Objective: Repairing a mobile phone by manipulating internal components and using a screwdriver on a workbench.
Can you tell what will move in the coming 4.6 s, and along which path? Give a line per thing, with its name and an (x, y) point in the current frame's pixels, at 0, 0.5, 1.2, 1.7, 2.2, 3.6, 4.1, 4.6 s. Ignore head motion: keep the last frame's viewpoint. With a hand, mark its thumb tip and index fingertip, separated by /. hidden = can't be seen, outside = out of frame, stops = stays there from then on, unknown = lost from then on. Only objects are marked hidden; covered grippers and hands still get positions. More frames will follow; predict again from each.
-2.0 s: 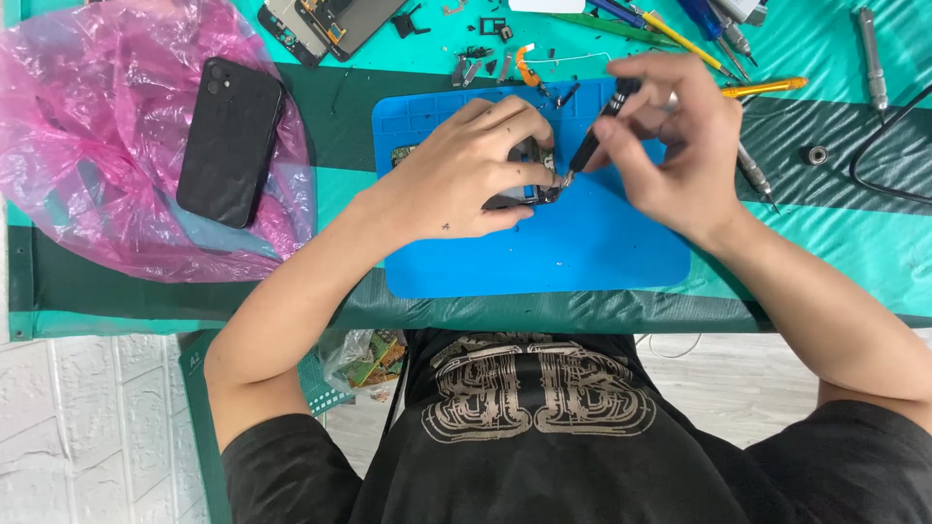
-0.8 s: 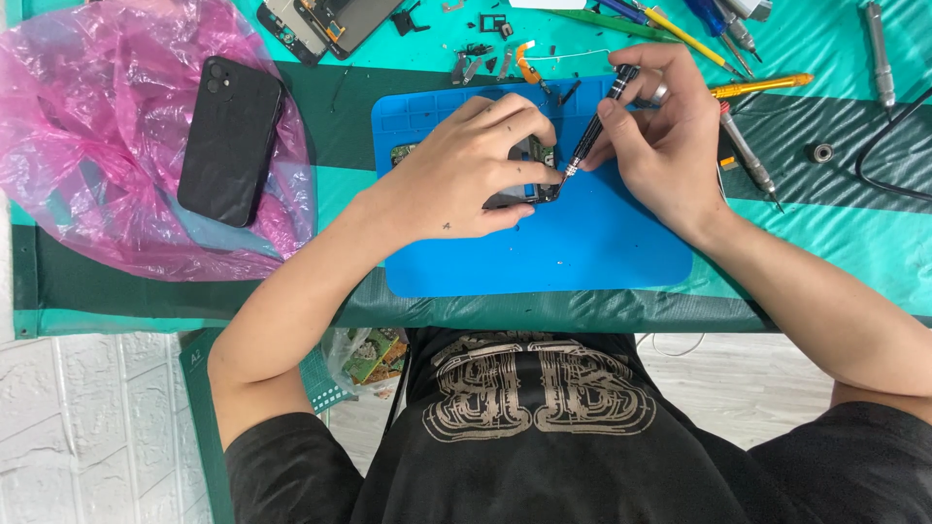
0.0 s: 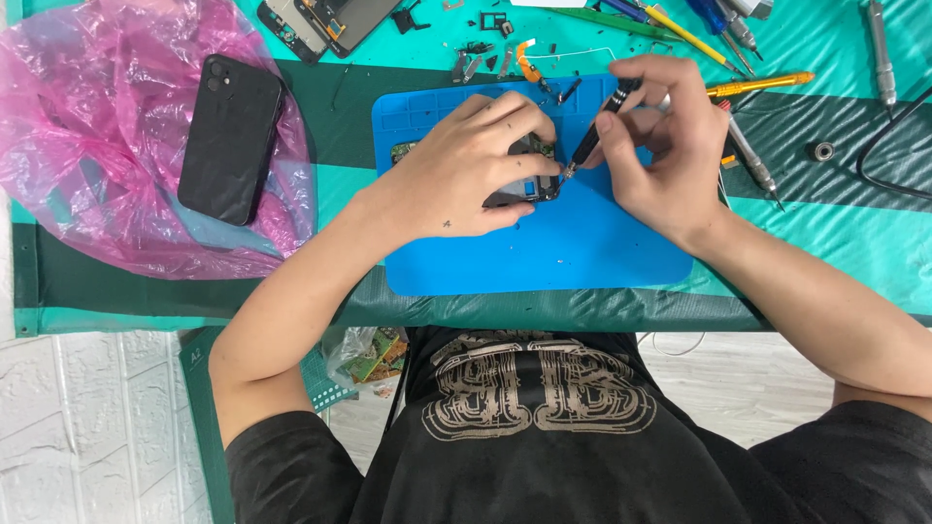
left hand: (535, 209)/(558, 169) (533, 210)/(550, 168) (533, 210)/(556, 165) (532, 212)/(539, 176) (531, 210)/(543, 171) (532, 212)/(543, 184) stops
right hand: (602, 111)/(621, 75) (582, 173)/(560, 162) (572, 175)/(561, 152) (554, 194)/(552, 170) (543, 202)/(562, 165) (571, 190)/(558, 176) (564, 191)/(562, 184) (555, 203)/(557, 190)

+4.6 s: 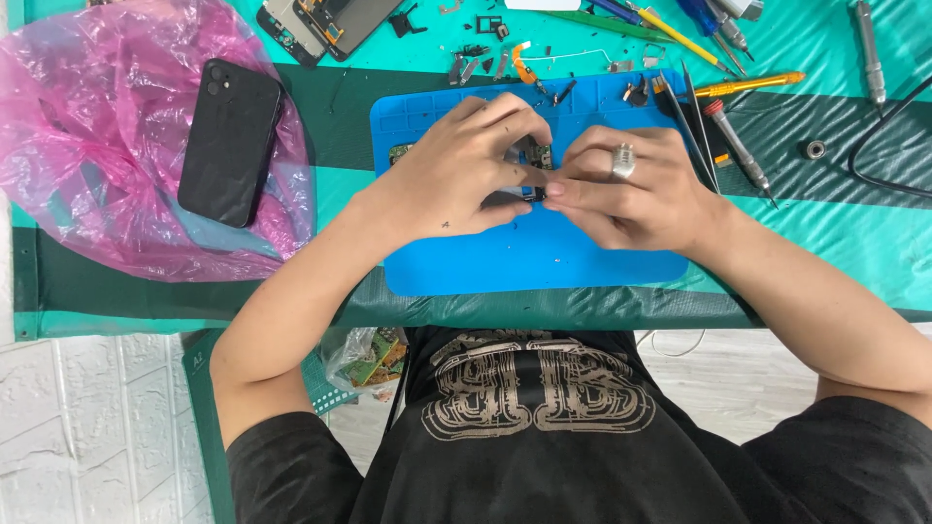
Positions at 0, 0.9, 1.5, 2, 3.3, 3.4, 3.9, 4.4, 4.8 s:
left hand: (532, 212)/(544, 186) (528, 212)/(543, 184) (528, 212)/(540, 182) (528, 198)/(532, 151) (552, 196)/(545, 149) (557, 195)/(546, 159) (522, 118)/(510, 137) (447, 83)/(443, 90) (445, 80)/(444, 92)
right hand: (551, 202)/(552, 188) (552, 204)/(550, 177) (539, 211)/(565, 166) (557, 178)/(551, 143) (595, 100)/(640, 23) (595, 101)/(640, 23) (605, 91)/(663, 11) (594, 94)/(646, 18) (597, 86)/(647, 14)

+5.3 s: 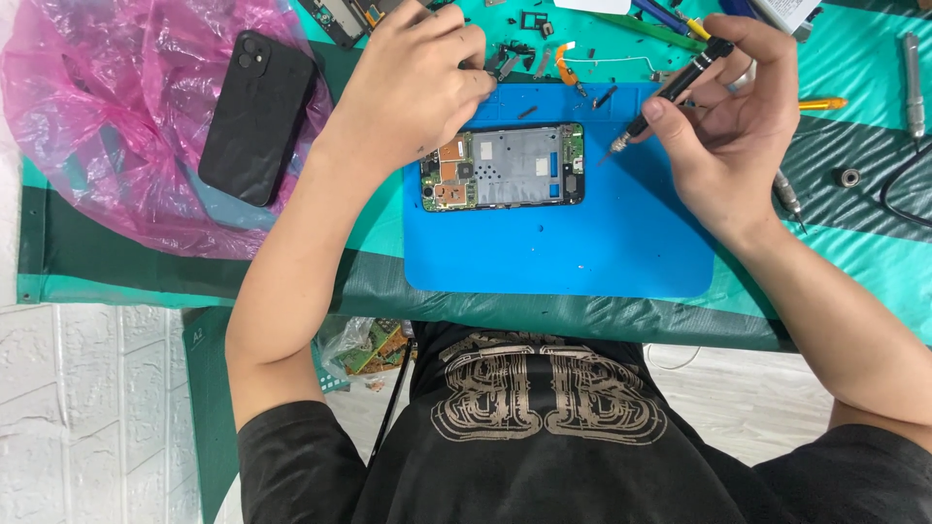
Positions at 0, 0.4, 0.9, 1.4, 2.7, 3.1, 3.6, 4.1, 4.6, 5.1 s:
opened phone chassis with circuit boards: (502, 167) (502, 167) (504, 171) (507, 178) (506, 175) (506, 174) (506, 175) (506, 179) (502, 194) (496, 197)
black and silver precision screwdriver: (663, 102) (660, 110) (650, 133) (641, 162) stops
left hand: (484, 76)/(467, 90) (520, 195)/(511, 130) (517, 227)/(526, 129) (519, 227)/(519, 148) (519, 229)/(526, 135) (516, 227)/(524, 138) (518, 225)/(524, 134) (545, 181)/(553, 120) (507, 155)/(559, 122) (496, 159)/(554, 124)
right hand: (649, 99)/(712, 37) (639, 118)/(653, 60) (630, 124)/(627, 84) (620, 145)/(596, 116) stops

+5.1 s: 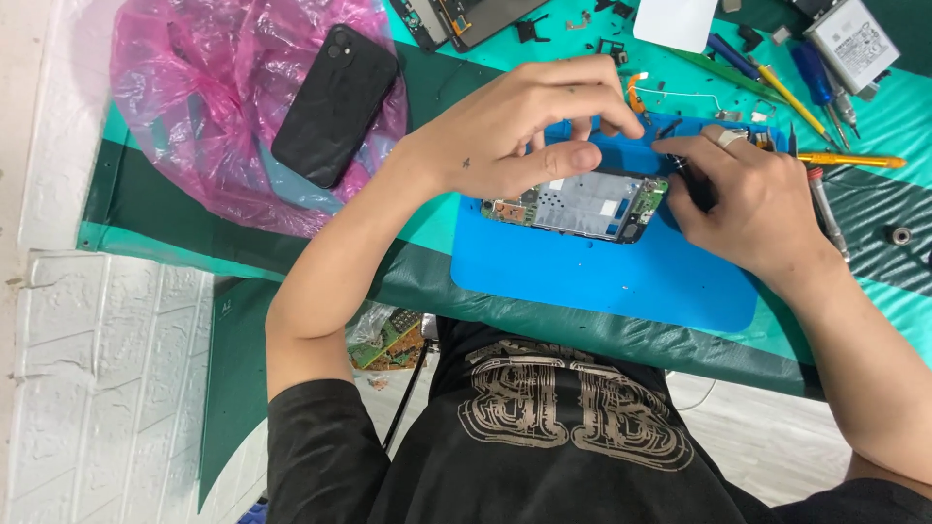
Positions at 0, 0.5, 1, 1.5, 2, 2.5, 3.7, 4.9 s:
opened phone chassis with circuit boards: (574, 201) (572, 197) (543, 65) (601, 244) (598, 241) (591, 224) (585, 227) outside
black and silver precision screwdriver: (699, 189) (703, 191) (783, 167) (802, 177) (732, 215) (718, 229) (692, 242) (771, 244)
left hand: (591, 163)/(639, 140) (556, 247)/(630, 159) (507, 9)/(615, 21) (574, 277)/(667, 217) (569, 268)/(659, 212) (550, 45)/(578, 25) (514, 229)/(543, 171) (603, 28)/(622, 21)
right hand: (679, 173)/(656, 144) (677, 175)/(658, 142) (734, 141)/(722, 117) (773, 131)/(756, 104) (694, 203)/(667, 182) (674, 191)/(669, 165) (660, 203)/(650, 170) outside

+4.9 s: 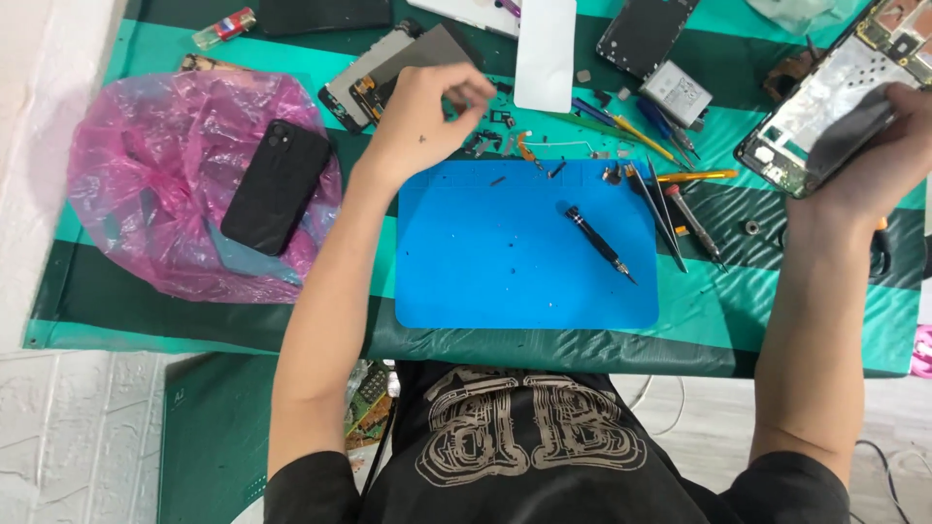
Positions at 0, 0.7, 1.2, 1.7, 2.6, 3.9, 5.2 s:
opened phone chassis with circuit boards: (837, 95) (836, 107) (808, 112) (612, 176) (597, 186) (658, 154) (585, 187)
small black phone component: (613, 175) (627, 173) (640, 163) (555, 134) (596, 188) (580, 162) (591, 172)
left hand: (484, 105)/(497, 100) (603, 189)/(619, 176) (618, 178)/(620, 171) (527, 136)/(539, 127) (574, 186)/(590, 182) (560, 170)/(568, 161) (568, 185)/(585, 186)
right hand: (897, 90)/(889, 127) (889, 97)/(903, 99) (860, 101)/(875, 103) (628, 167)/(637, 120) (574, 207)/(586, 184) (641, 144)/(653, 149) (579, 198)/(580, 180)

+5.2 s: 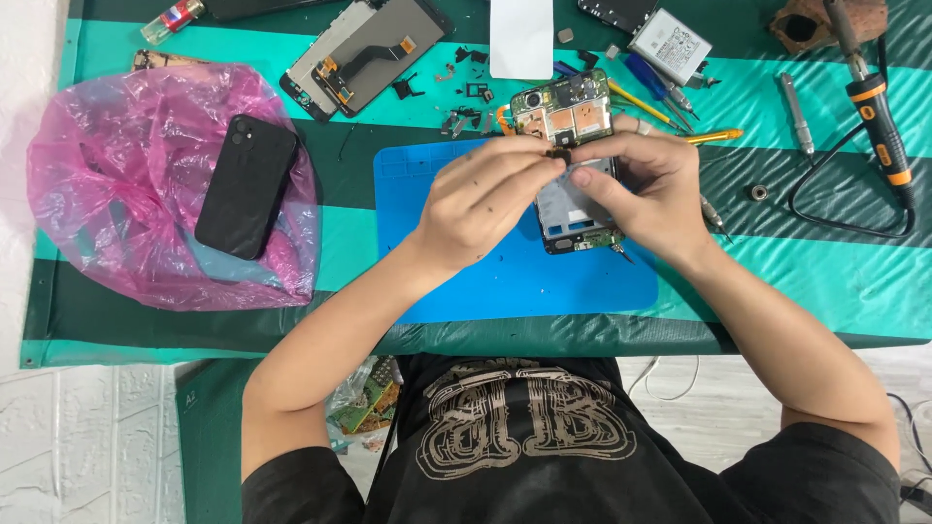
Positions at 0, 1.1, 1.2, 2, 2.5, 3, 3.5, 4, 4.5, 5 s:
opened phone chassis with circuit boards: (569, 163) (571, 163) (570, 162) (568, 164) (558, 165) (561, 170) (550, 172) (452, 104) (392, 71) (405, 82)
left hand: (546, 165)/(564, 166) (557, 171)/(560, 150) (551, 167)/(555, 147) (552, 161)/(550, 158) (535, 163)/(536, 164) (546, 176)/(536, 175) (541, 159)/(517, 177) (417, 65)/(414, 63) (345, 38)/(326, 9) (359, 44)/(347, 16)
right hand: (564, 175)/(565, 155) (586, 153)/(588, 141) (581, 156)/(591, 145) (574, 160)/(585, 155) (564, 179)/(574, 170) (576, 166)/(639, 147) (595, 151)/(627, 125) (606, 130)/(609, 135) (497, 214)/(497, 148) (492, 214)/(503, 138)

